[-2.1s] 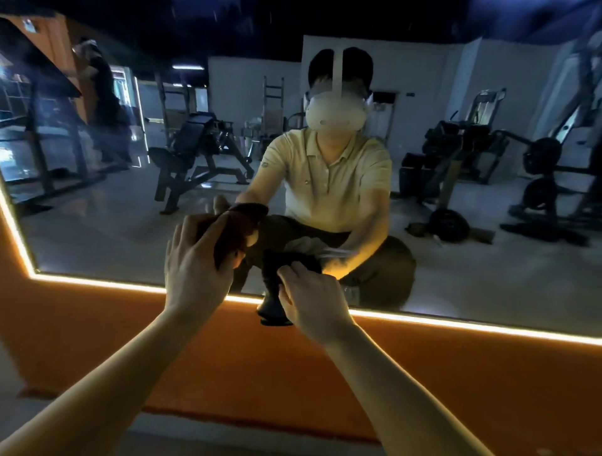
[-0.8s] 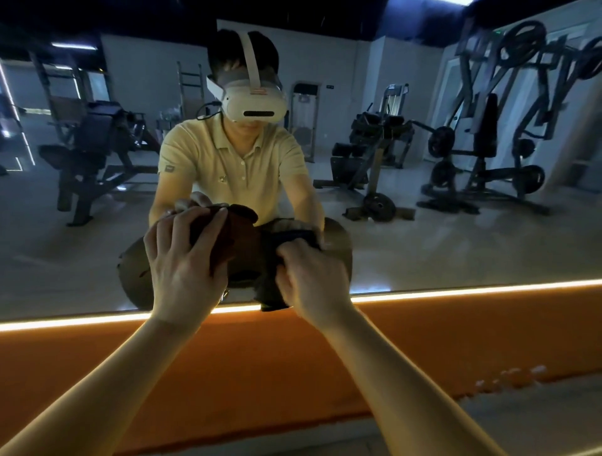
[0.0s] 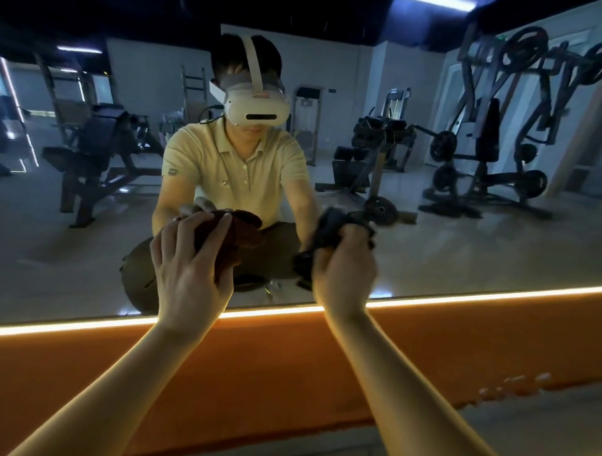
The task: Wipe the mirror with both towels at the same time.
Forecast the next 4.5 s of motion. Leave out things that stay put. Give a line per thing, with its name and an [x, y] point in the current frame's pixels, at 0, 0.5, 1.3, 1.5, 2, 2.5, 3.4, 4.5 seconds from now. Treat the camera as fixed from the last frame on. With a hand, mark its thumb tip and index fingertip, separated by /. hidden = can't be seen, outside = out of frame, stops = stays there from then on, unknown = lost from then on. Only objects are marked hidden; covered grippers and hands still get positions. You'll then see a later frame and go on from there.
black towel: [325, 243] [355, 243] [257, 282] [366, 246] [267, 291] [382, 244] [331, 297] [419, 248]
dark red towel: [218, 243] [218, 243] [221, 244] [220, 243] [223, 249] [219, 252] [248, 257] [220, 249]
left hand: [224, 252]/[221, 215] [225, 254]/[222, 216] [226, 256]/[220, 216] [228, 255]/[222, 217] [228, 260]/[224, 221] [221, 268]/[220, 229] [253, 269]/[250, 233] [224, 264]/[224, 226]
right hand: [330, 241]/[339, 234] [360, 248]/[368, 237] [258, 310]/[253, 284] [361, 251]/[372, 236] [271, 319]/[263, 300] [391, 246]/[400, 236] [342, 269]/[336, 255] [423, 258]/[439, 249]

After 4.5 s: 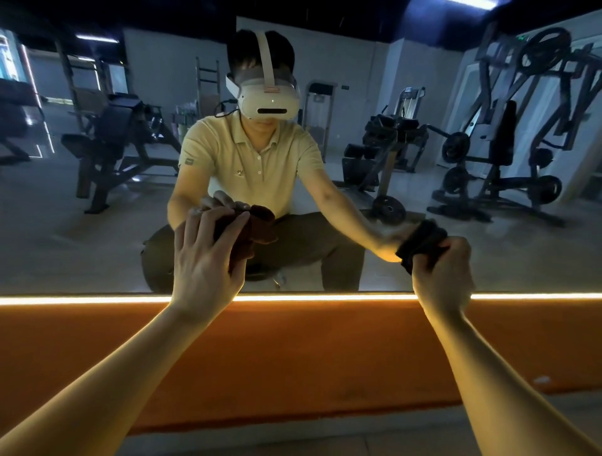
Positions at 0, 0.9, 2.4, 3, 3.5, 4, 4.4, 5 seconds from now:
black towel: [423, 244] [321, 199] [94, 179] [69, 162] [86, 163] [91, 171] [112, 175] [74, 134]
dark red towel: [233, 235] [199, 226] outside outside outside outside outside outside
left hand: [236, 249]/[238, 214] [200, 244]/[191, 207] outside outside outside outside outside outside
right hand: [426, 254]/[442, 246] [318, 203]/[334, 189] [79, 200]/[55, 171] [56, 184]/[36, 143] [80, 187]/[54, 146] [88, 195]/[63, 156] [113, 202]/[87, 160] [73, 166]/[57, 119]

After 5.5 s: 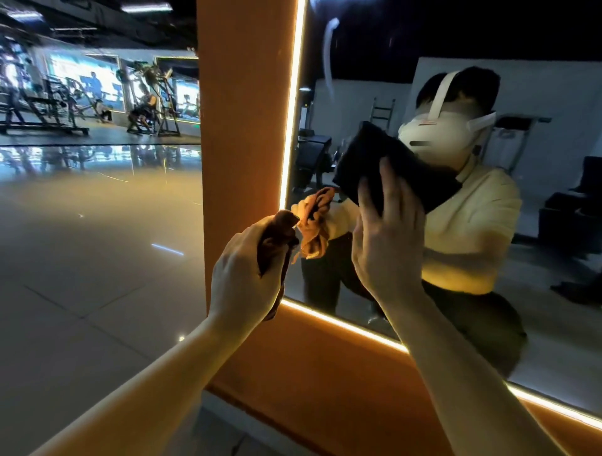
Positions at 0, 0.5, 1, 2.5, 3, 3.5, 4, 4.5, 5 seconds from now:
black towel: [388, 174] [349, 241] [311, 229] [344, 212] [339, 175] [330, 141] [328, 137] [359, 97] [341, 10]
dark red towel: [275, 249] [318, 281] [345, 252] [468, 151] [460, 21] outside outside outside outside
left hand: [283, 245]/[274, 221] [322, 255]/[325, 239] [352, 261]/[341, 237] [367, 221]/[337, 173] [356, 182]/[332, 130] [343, 146]/[323, 90] [343, 137]/[325, 83] [372, 91]/[356, 27] outside
right hand: [362, 215]/[367, 180] [337, 266]/[317, 241] [332, 251]/[343, 232] [452, 132]/[479, 103] [455, 35]/outside outside outside outside outside

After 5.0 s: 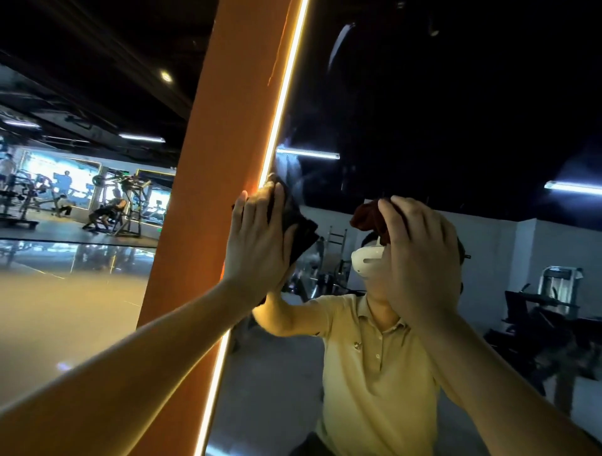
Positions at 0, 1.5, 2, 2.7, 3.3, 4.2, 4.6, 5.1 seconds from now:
black towel: [284, 235] [277, 218] [284, 176] [369, 246] [280, 276] [293, 254] [271, 318] [285, 272]
dark red towel: [388, 224] [396, 249] [394, 250] [427, 204] [426, 213] [414, 258] [406, 288] [434, 247]
left hand: [289, 221]/[273, 190] [284, 220]/[270, 186] [301, 185]/[286, 150] [382, 271]/[390, 218] [291, 292]/[282, 248] [313, 265]/[287, 225] [294, 333]/[272, 288] [299, 287]/[283, 240]
right hand: [395, 243]/[394, 200] [379, 257]/[376, 218] [374, 267]/[375, 224] [436, 223]/[436, 184] [423, 226]/[425, 189] [400, 266]/[399, 230] [388, 291]/[385, 259] [414, 253]/[416, 214]

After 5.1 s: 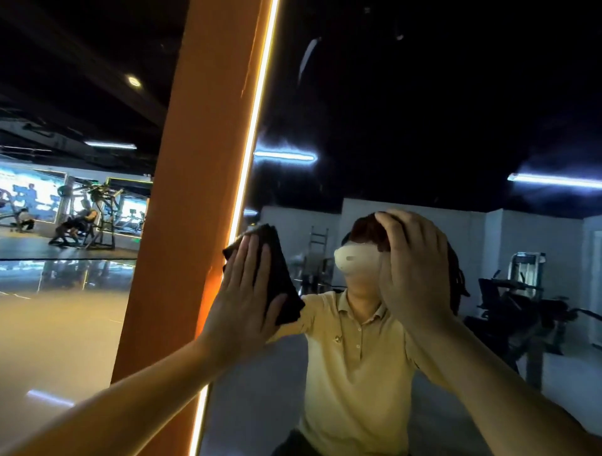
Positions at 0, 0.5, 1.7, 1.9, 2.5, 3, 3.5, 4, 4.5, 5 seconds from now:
black towel: [268, 277] [300, 200] [318, 42] [297, 87] [293, 88] [303, 59] [323, 34] [328, 14] [322, 7] outside
dark red towel: [404, 244] [389, 156] [393, 0] [393, 1] outside outside outside outside outside outside
left hand: [283, 291]/[265, 246] [313, 212]/[298, 168] [330, 43]/[305, 30] [306, 97]/[285, 73] [303, 103]/[293, 73] [311, 72]/[301, 44] [331, 49]/[320, 16] [339, 28]/outside [339, 15]/outside outside
right hand: [388, 251]/[387, 215] [386, 167]/[385, 125] [373, 4]/outside [376, 4]/outside outside outside outside outside outside outside

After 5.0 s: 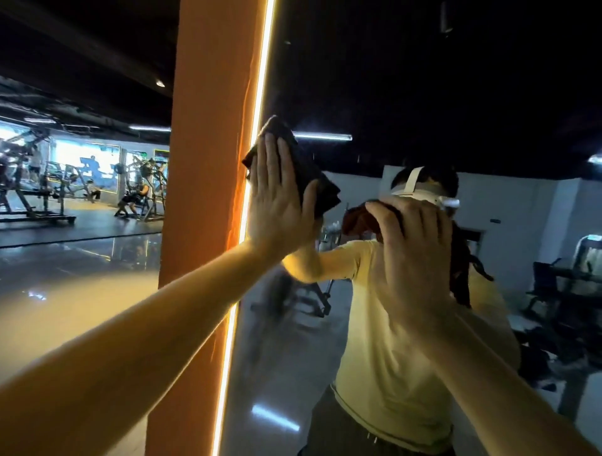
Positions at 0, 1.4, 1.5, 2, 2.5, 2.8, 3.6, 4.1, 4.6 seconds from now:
black towel: [292, 174] [306, 246] [305, 233] [309, 175] [320, 221] [296, 95] [295, 269] [323, 178] [307, 150]
dark red towel: [409, 235] [428, 213] [428, 212] [426, 211] [429, 211] [429, 212] [425, 214] [420, 210] [408, 218]
left hand: [311, 180]/[279, 145] [304, 265]/[315, 244] [302, 229]/[312, 225] [299, 154]/[297, 145] [325, 238]/[321, 202] [312, 100]/[294, 63] [297, 286]/[299, 242] [343, 197]/[349, 151] [312, 160]/[295, 120]
right hand: [383, 239]/[377, 202] [395, 211]/[386, 177] [395, 213]/[387, 179] [391, 211]/[383, 179] [396, 212]/[384, 178] [393, 210]/[384, 180] [388, 211]/[381, 182] [390, 208]/[389, 172] [373, 220]/[368, 186]

